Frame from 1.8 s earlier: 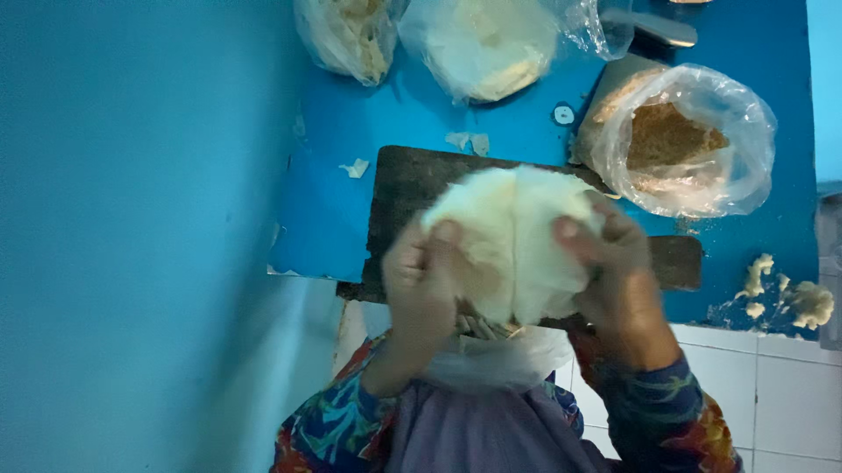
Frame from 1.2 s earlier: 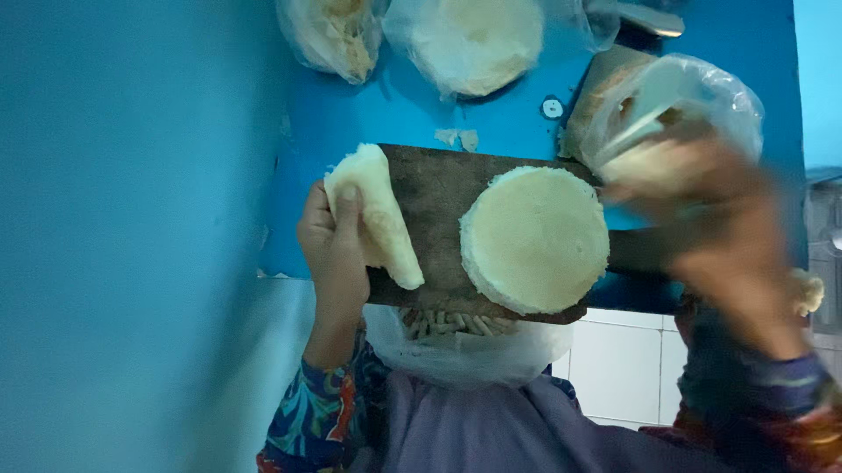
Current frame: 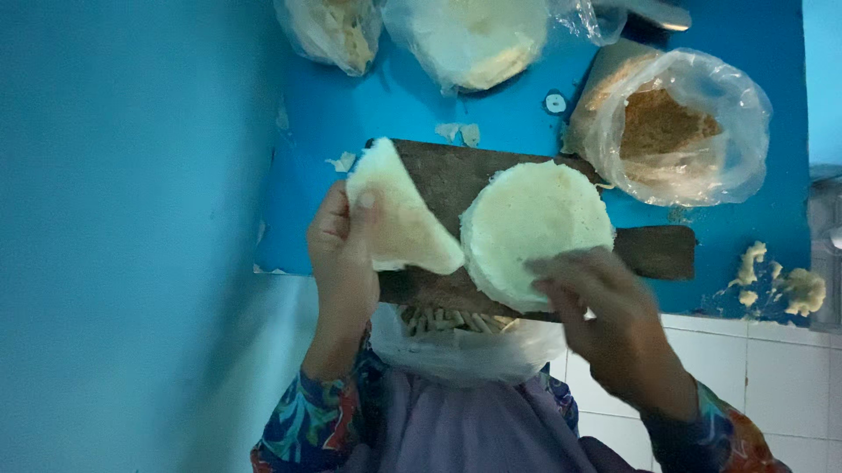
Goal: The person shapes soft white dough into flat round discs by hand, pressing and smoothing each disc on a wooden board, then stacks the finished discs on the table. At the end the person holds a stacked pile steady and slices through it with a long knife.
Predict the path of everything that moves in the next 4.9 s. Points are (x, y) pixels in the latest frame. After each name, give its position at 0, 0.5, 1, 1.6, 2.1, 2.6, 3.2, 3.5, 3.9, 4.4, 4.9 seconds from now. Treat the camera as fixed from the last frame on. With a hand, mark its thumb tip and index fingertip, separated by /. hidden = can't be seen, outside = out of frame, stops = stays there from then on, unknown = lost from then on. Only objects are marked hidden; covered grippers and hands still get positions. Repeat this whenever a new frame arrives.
thin round white dough sheet: (539, 233) (527, 253) stops
thin round white dough sheet: hidden hidden hidden hidden hidden (519, 193) (502, 186) (518, 194) (533, 201) (528, 211) (636, 223)
thin round white dough sheet: (399, 217) (490, 199) (482, 209) (482, 185) (500, 174) (495, 193) (478, 201) (469, 218) (475, 231) (477, 212) (350, 240)
left hand: (369, 195)/(380, 181) (479, 237)/(488, 193) (468, 218)/(470, 185) (479, 209)/(470, 159) (507, 227)/(484, 156) (485, 210)/(481, 161) (492, 216)/(477, 178) (453, 199)/(472, 179) (467, 218)/(482, 205) (460, 204)/(459, 193) (291, 208)/(326, 190)
right hand: (541, 293)/(534, 270) (509, 260)/(505, 241) (504, 273)/(521, 236) (516, 247)/(530, 225) (514, 231)/(526, 215) (538, 206)/(550, 190) (516, 213)/(519, 201) (551, 193)/(554, 170) (557, 186)/(564, 181) (536, 221)/(536, 188) (691, 187)/(676, 177)

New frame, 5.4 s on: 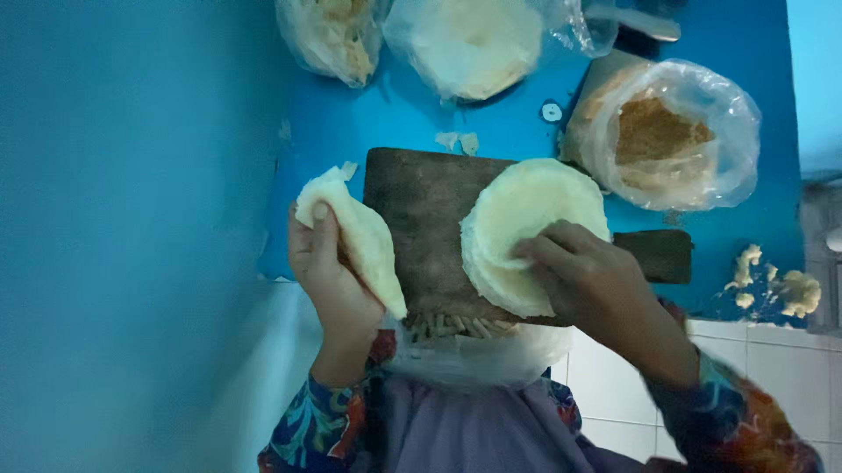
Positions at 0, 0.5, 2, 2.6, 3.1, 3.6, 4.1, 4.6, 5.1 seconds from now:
thin round white dough sheet: (539, 217) (540, 234) (535, 270) stops
thin round white dough sheet: hidden hidden hidden hidden (521, 221) (531, 232) (524, 245) (543, 242) (608, 172)
thin round white dough sheet: (358, 236) (377, 239) (409, 231) (475, 211) (482, 220) (483, 243) (477, 254) (431, 246) (380, 234)
left hand: (315, 208)/(332, 196) (354, 209)/(363, 198) (384, 209)/(390, 199) (471, 243)/(498, 206) (466, 226)/(475, 197) (462, 246)/(458, 221) (472, 255)/(456, 229) (411, 249)/(426, 223) (425, 237)/(379, 174)
right hand: (537, 276)/(522, 253) (537, 305)/(519, 281) (579, 230)/(575, 201) (496, 255)/(500, 239) (561, 226)/(553, 216) (544, 241)/(541, 220) (510, 254)/(511, 239) (607, 225)/(578, 218) (599, 229)/(603, 202)

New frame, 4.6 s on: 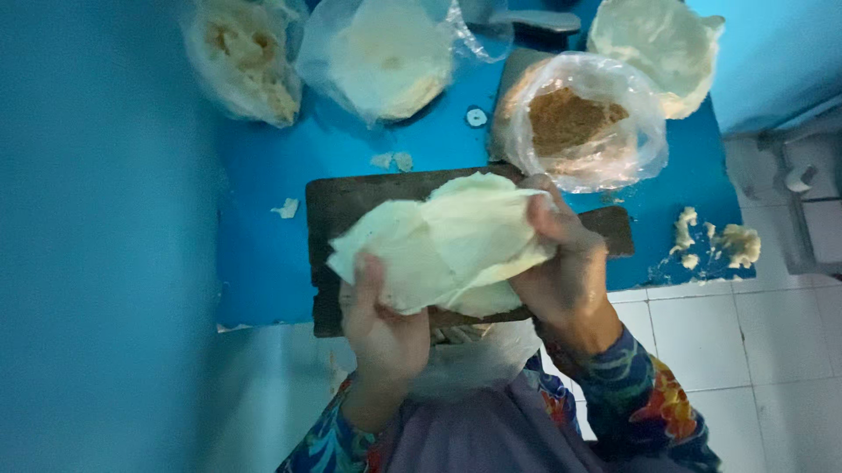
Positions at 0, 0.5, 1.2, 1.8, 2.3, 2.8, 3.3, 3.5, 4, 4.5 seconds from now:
thin round white dough sheet: (487, 230) (528, 150) (490, 186) (478, 230) (464, 220) (464, 220) (464, 220) hidden hidden hidden
thin round white dough sheet: (392, 256) (337, 255) (357, 265) (372, 274) (436, 274) (507, 274) (494, 246) (493, 240) (488, 241) (475, 224)
stack of round white dough sheets: (655, 50) (655, 50) (655, 50) (655, 50) (655, 50) (655, 50) (655, 50) (655, 50) (655, 50) (643, 37)
left hand: (367, 262)/(380, 234) (379, 248)/(321, 196) (442, 191)/(443, 178) (439, 295)/(441, 281) (495, 330)/(519, 293) (476, 264)/(472, 261) (462, 208)/(457, 204) (460, 192)/(452, 190) (488, 247)/(472, 182) (480, 241)/(464, 179)
right hand: (549, 202)/(522, 201) (542, 207)/(538, 180) (544, 178)/(528, 157) (542, 284)/(517, 262) (479, 344)/(452, 277) (550, 238)/(554, 229) (532, 205)/(534, 186) (526, 192)/(528, 177) (501, 230)/(491, 188) (654, 45)/(694, 65)

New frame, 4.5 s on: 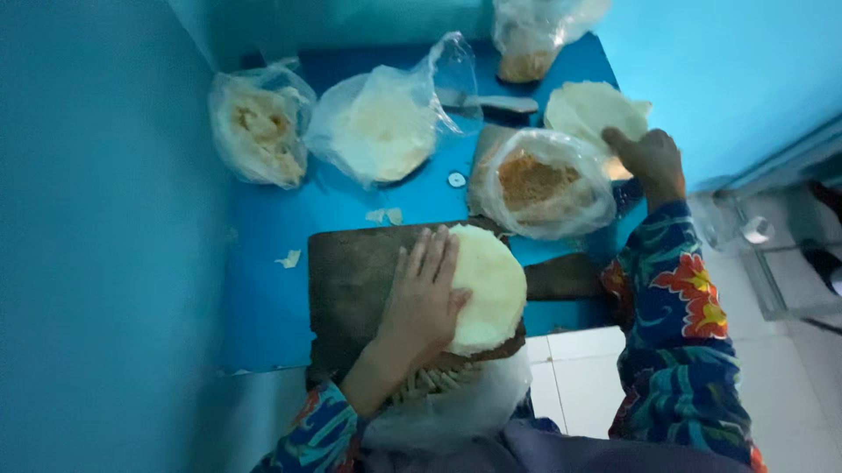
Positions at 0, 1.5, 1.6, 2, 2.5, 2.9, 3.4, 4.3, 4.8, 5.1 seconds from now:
stack of round white dough sheets: (595, 121) (356, 239) (355, 244) (346, 243) (345, 247) (345, 247) (345, 247) (361, 247) (331, 243) (373, 225)
stack of round white dough sheets: (385, 133) (385, 133) (385, 133) (377, 122) (374, 123) (348, 82) (422, 99) (400, 131) stops
clear plastic bag: (399, 116) (399, 116) (399, 116) (396, 107) (388, 111) (396, 80) (221, 124) (248, 176) (236, 200) (242, 199)
left hand: (469, 293)/(452, 237) (329, 237)/(324, 220) (332, 233)/(316, 216) (355, 207)/(301, 163) (347, 124)/(303, 104) (277, 81)/(287, 103) (73, 151)/(65, 107) (333, 206)/(316, 177) (104, 191)/(96, 186) (127, 172)/(119, 179)
right hand: (603, 127)/(639, 142) (431, 175)/(419, 155) (471, 75)/(460, 89) (414, 101)/(417, 102) (393, 103)/(389, 86) (420, 83)/(405, 55) (442, 58)/(445, 34) (381, 219)/(405, 196) (355, 226)/(355, 202) (394, 198)/(406, 133)

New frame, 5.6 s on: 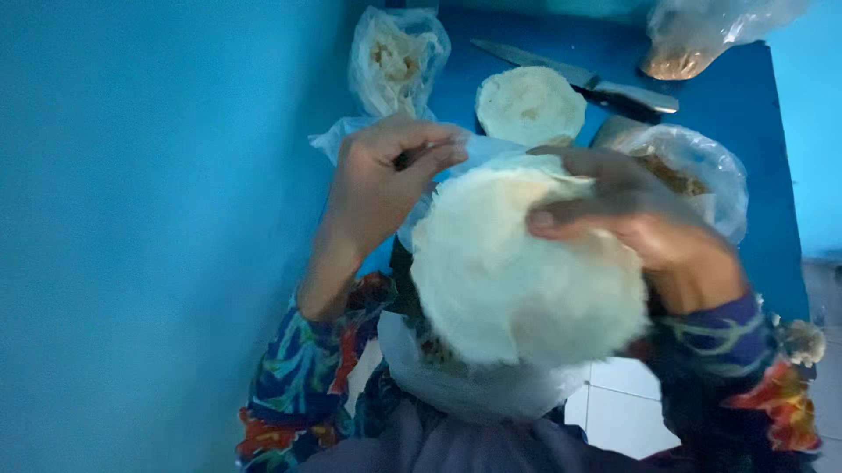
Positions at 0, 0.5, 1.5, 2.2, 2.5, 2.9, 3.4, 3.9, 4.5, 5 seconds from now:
stack of round white dough sheets: (526, 263) (533, 195) (451, 155) (366, 167) (406, 144) (391, 167) (428, 270) stops
stack of round white dough sheets: (530, 108) (530, 108) (530, 108) (530, 108) (530, 108) (530, 108) (538, 147) (604, 170) (425, 215) (413, 219)
clear plastic bag: (428, 158) (411, 132) (507, 220) (420, 140) (381, 142) (378, 166) (408, 220) stops
long knife with a pale handle: (579, 76) (579, 76) (579, 76) (579, 76) (579, 76) (579, 76) (579, 76) (579, 76) (579, 76) (605, 122)
left hand: (459, 159)/(459, 142) (474, 233)/(509, 212) (490, 309)/(471, 259) (321, 170)/(341, 151) (349, 144)/(363, 123) (368, 174)/(356, 148) (479, 261)/(462, 210) (570, 304)/(540, 240) (412, 209)/(354, 174) (584, 319)/(545, 254)
right hand: (546, 220)/(517, 176) (566, 178)/(540, 158) (520, 175)/(488, 159) (640, 112)/(622, 97) (459, 135)/(430, 129) (465, 146)/(474, 127) (541, 143)/(588, 120) (642, 156)/(640, 128) (687, 231)/(683, 214) (625, 141)/(628, 124)

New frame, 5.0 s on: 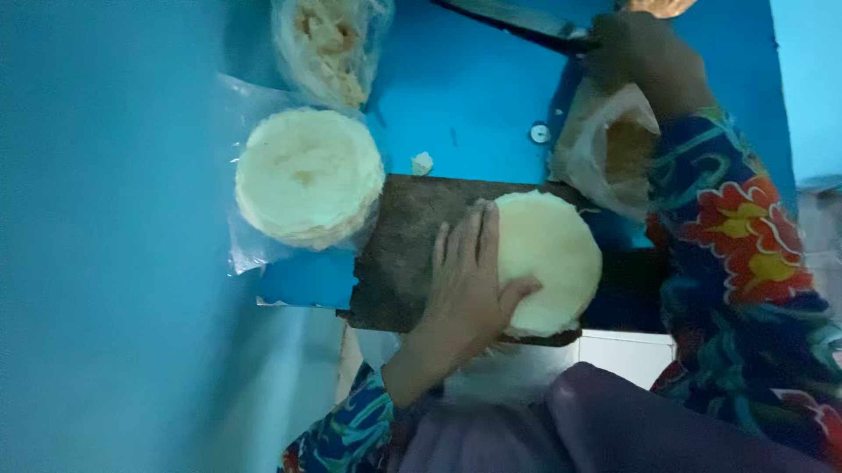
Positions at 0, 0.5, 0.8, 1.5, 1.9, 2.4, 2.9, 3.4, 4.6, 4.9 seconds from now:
long knife with a pale handle: (553, 25) (594, 136) (636, 248) (552, 318) (549, 320) (543, 319) (543, 319) (540, 317) (544, 307) (539, 289)
left hand: (539, 280)/(488, 207) (520, 251)/(493, 192) (544, 313)/(525, 242) (530, 318)/(522, 257) (530, 318)/(522, 258) (541, 320)/(521, 258) (539, 299)/(524, 240) (542, 308)/(522, 248) (529, 304)/(521, 248) (533, 302)/(517, 240)
right hand: (582, 51)/(586, 26) (649, 39)/(655, 29) (660, 360)/(638, 350) (556, 438)/(574, 366) (547, 435)/(568, 360) (532, 443)/(559, 356) (532, 449)/(560, 363) (529, 444)/(559, 362) (544, 418)/(566, 341) (535, 390)/(560, 313)

